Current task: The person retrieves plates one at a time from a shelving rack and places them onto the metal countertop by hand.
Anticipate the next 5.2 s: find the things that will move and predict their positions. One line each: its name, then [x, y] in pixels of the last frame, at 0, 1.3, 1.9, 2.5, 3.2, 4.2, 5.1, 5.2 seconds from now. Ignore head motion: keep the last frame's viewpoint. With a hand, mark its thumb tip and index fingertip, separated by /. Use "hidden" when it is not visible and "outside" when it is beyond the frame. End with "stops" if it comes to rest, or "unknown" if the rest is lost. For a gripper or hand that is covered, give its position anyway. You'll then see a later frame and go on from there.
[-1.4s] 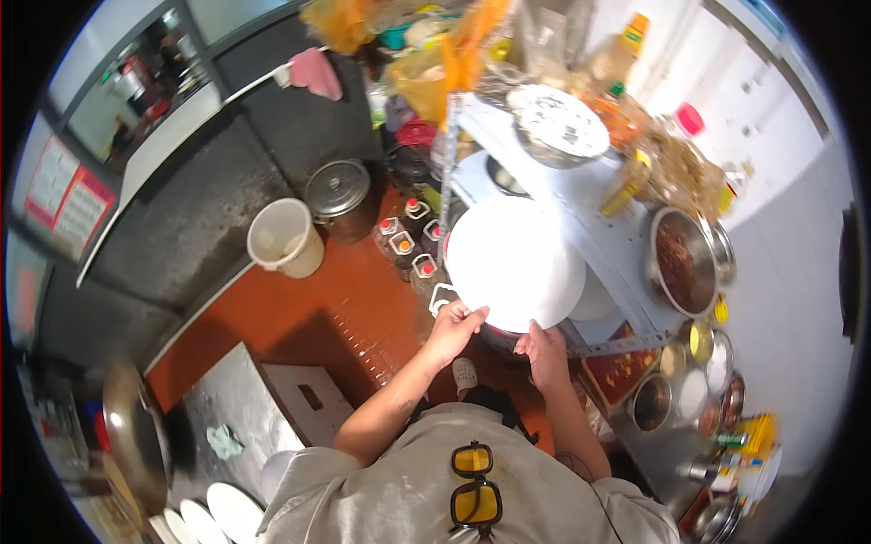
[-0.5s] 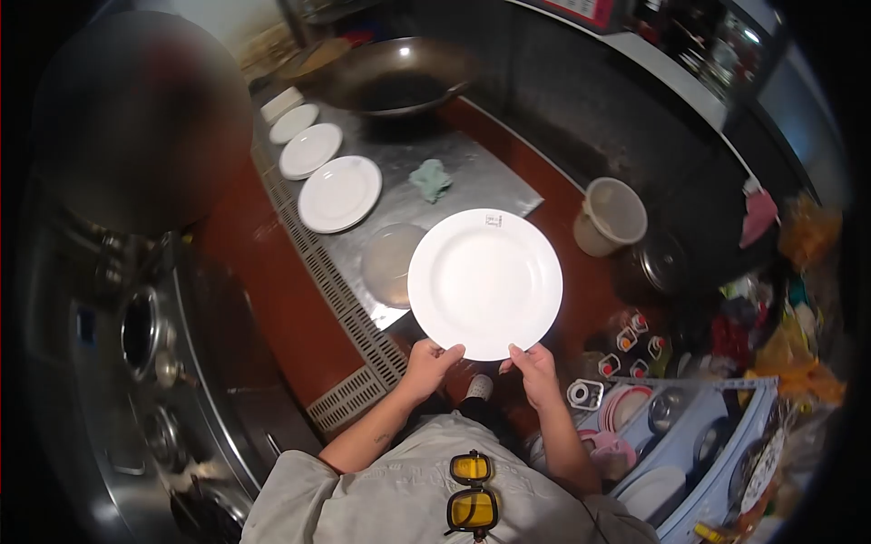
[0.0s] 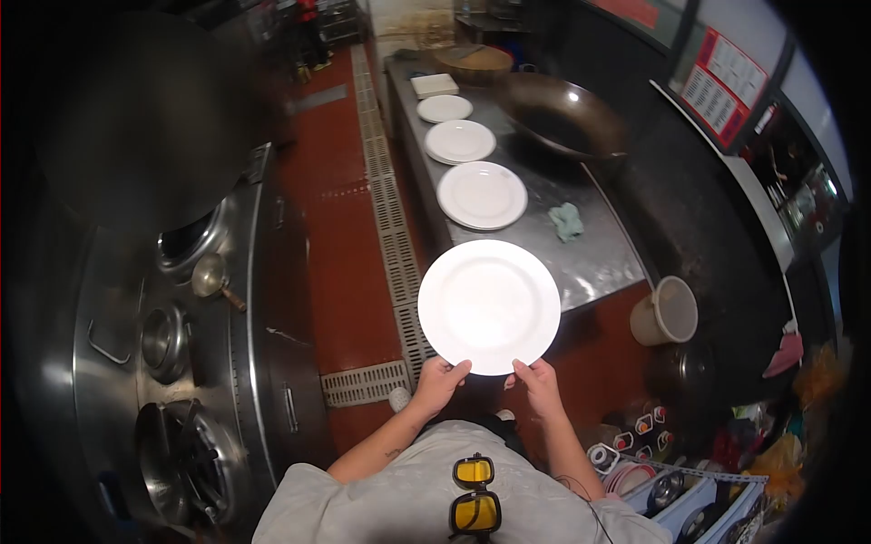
large white round plate: [489, 306] [388, 215] [464, 223] [480, 203] [494, 193] stops
left hand: [469, 362]/[472, 365] [363, 239]/[363, 247] [434, 218]/[429, 225] [432, 206]/[432, 208] [434, 227]/[429, 228] [423, 360]/[417, 354] [443, 465]/[440, 459] [454, 477]/[451, 471]
right hand: [517, 362]/[511, 364] [400, 231]/[397, 237] [464, 236]/[457, 245] [453, 217]/[450, 222] [440, 249]/[435, 250] [414, 401]/[410, 396] [418, 492]/[418, 486] [428, 502]/[430, 496]

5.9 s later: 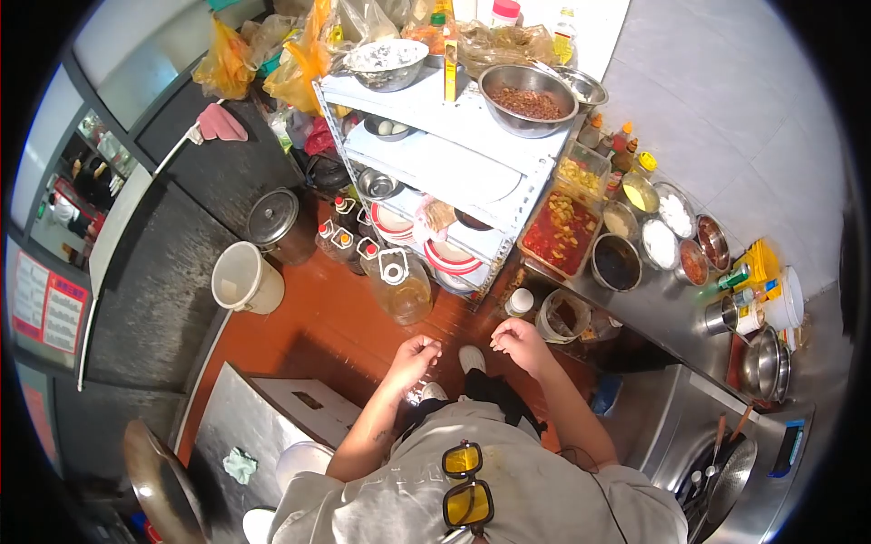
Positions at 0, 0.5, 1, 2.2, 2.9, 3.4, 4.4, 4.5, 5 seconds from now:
large white round plate: [465, 170] [465, 170] [461, 170] [355, 233] [287, 460] outside outside outside outside
left hand: [437, 346]/[438, 351] [426, 238]/[429, 245] [436, 178]/[437, 188] [356, 280]/[353, 272] [335, 483]/[329, 479] [406, 541]/[401, 541] outside outside outside
right hand: [499, 338]/[495, 337] [480, 231]/[476, 237] [477, 197]/[472, 205] [399, 260]/[397, 265] [324, 439]/[330, 437] [371, 518]/[375, 514] outside outside outside

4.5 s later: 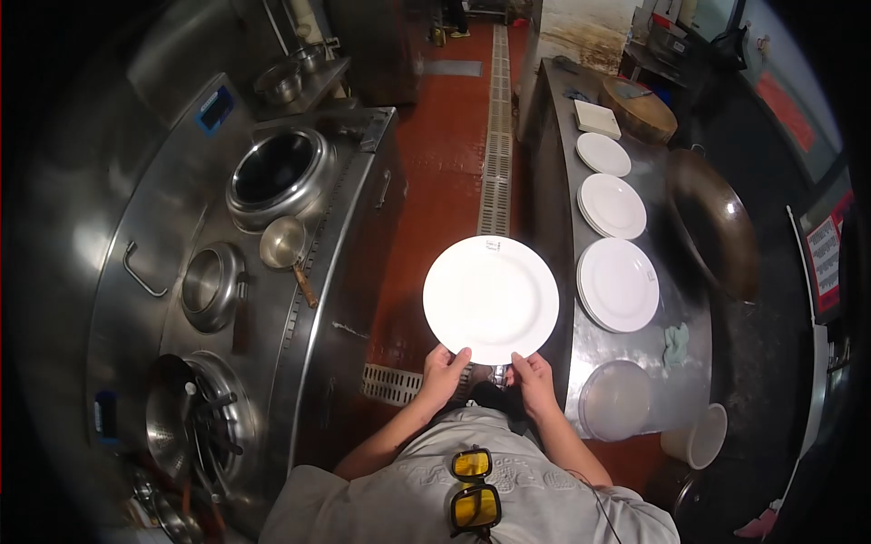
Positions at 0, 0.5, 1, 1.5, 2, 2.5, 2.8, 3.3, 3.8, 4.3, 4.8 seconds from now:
large white round plate: [490, 299] [551, 223] [613, 265] [607, 287] [605, 291] [612, 289] [614, 289] [620, 284] stops
left hand: [469, 350]/[470, 342] [525, 253]/[526, 252] [584, 261]/[582, 265] [577, 275]/[579, 278] [568, 279]/[562, 280] [576, 280]/[571, 281] [572, 283]/[569, 280] [577, 281]/[578, 273] [567, 281]/[568, 279] [540, 260]/[540, 260] [479, 228]/[476, 236]
right hand: [515, 355]/[511, 361] [564, 269]/[560, 278] [600, 296]/[593, 305] [587, 310]/[577, 315] [577, 313]/[573, 316] [580, 313]/[583, 321] [586, 310]/[592, 319] [588, 312]/[597, 319] [592, 305]/[598, 307] [569, 273]/[569, 274] [519, 230]/[517, 233]

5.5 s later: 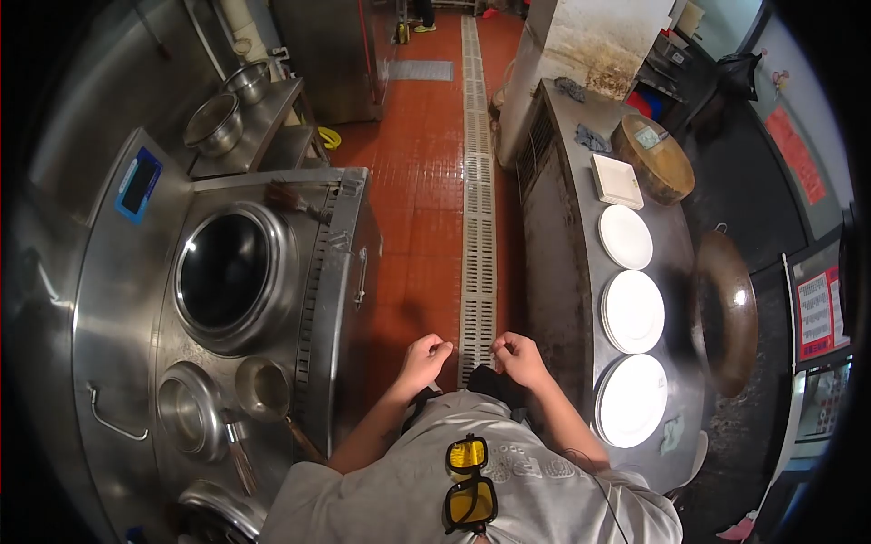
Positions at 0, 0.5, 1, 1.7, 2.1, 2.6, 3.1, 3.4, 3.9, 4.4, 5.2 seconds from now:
left hand: [449, 345]/[445, 353] [452, 309]/[448, 316] [492, 229]/[487, 239] [570, 207]/[564, 210] [592, 197]/[587, 198] [580, 243]/[578, 240] [571, 270]/[569, 266] [577, 286]/[576, 283] [585, 339]/[584, 337] [601, 396]/[617, 399] [604, 395]/[616, 402]
right hand: [496, 347]/[496, 351] [499, 318]/[499, 321] [529, 237]/[529, 240] [594, 232]/[591, 234] [605, 225]/[601, 226] [570, 272]/[564, 272] [556, 297]/[550, 296] [567, 319]/[562, 320] [559, 370]/[554, 370] [525, 400]/[523, 399] [520, 378]/[516, 378]

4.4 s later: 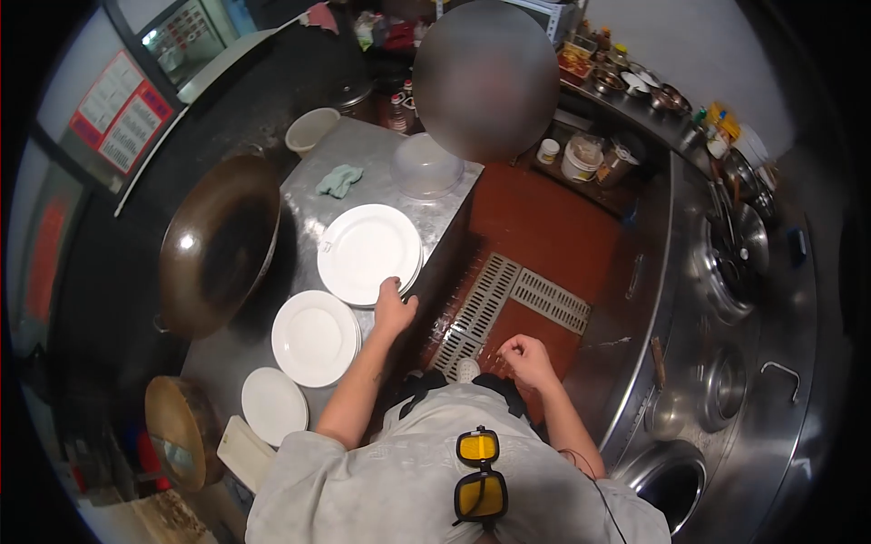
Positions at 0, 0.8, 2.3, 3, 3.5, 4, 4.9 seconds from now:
left hand: [412, 297]/[395, 279] [414, 299]/[403, 280] [524, 366]/[525, 365] [568, 341]/[570, 344] [594, 265]/[592, 268] [575, 202]/[574, 204] [541, 129]/[542, 131]
right hand: [504, 352]/[503, 353] [500, 376]/[500, 377] [568, 391]/[566, 390] [597, 356]/[594, 356] [619, 291]/[616, 290] [604, 221]/[602, 223] [559, 130]/[558, 132]

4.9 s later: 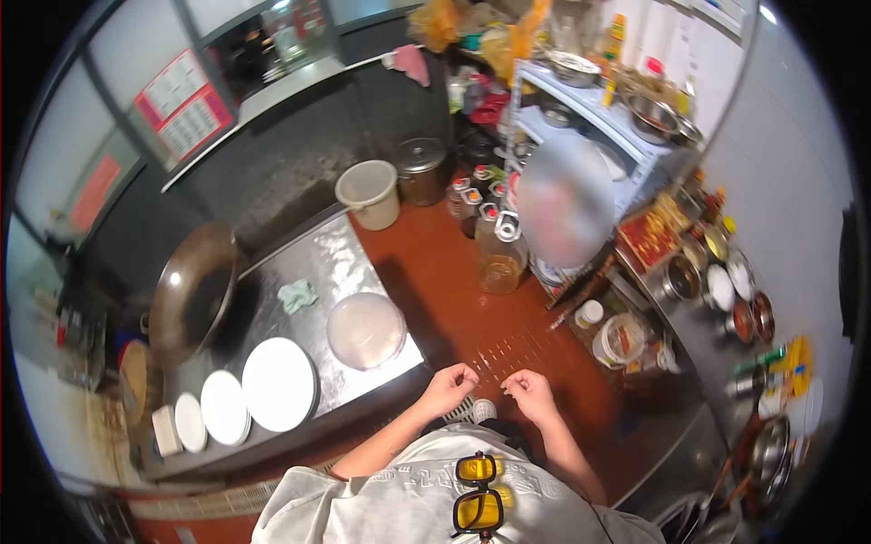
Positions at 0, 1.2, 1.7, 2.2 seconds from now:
left hand: [474, 380]/[474, 382] [312, 480]/[315, 481] [277, 519]/[281, 519] outside
right hand: [508, 384]/[506, 385] [324, 462]/[329, 465] [282, 497]/[287, 498] outside

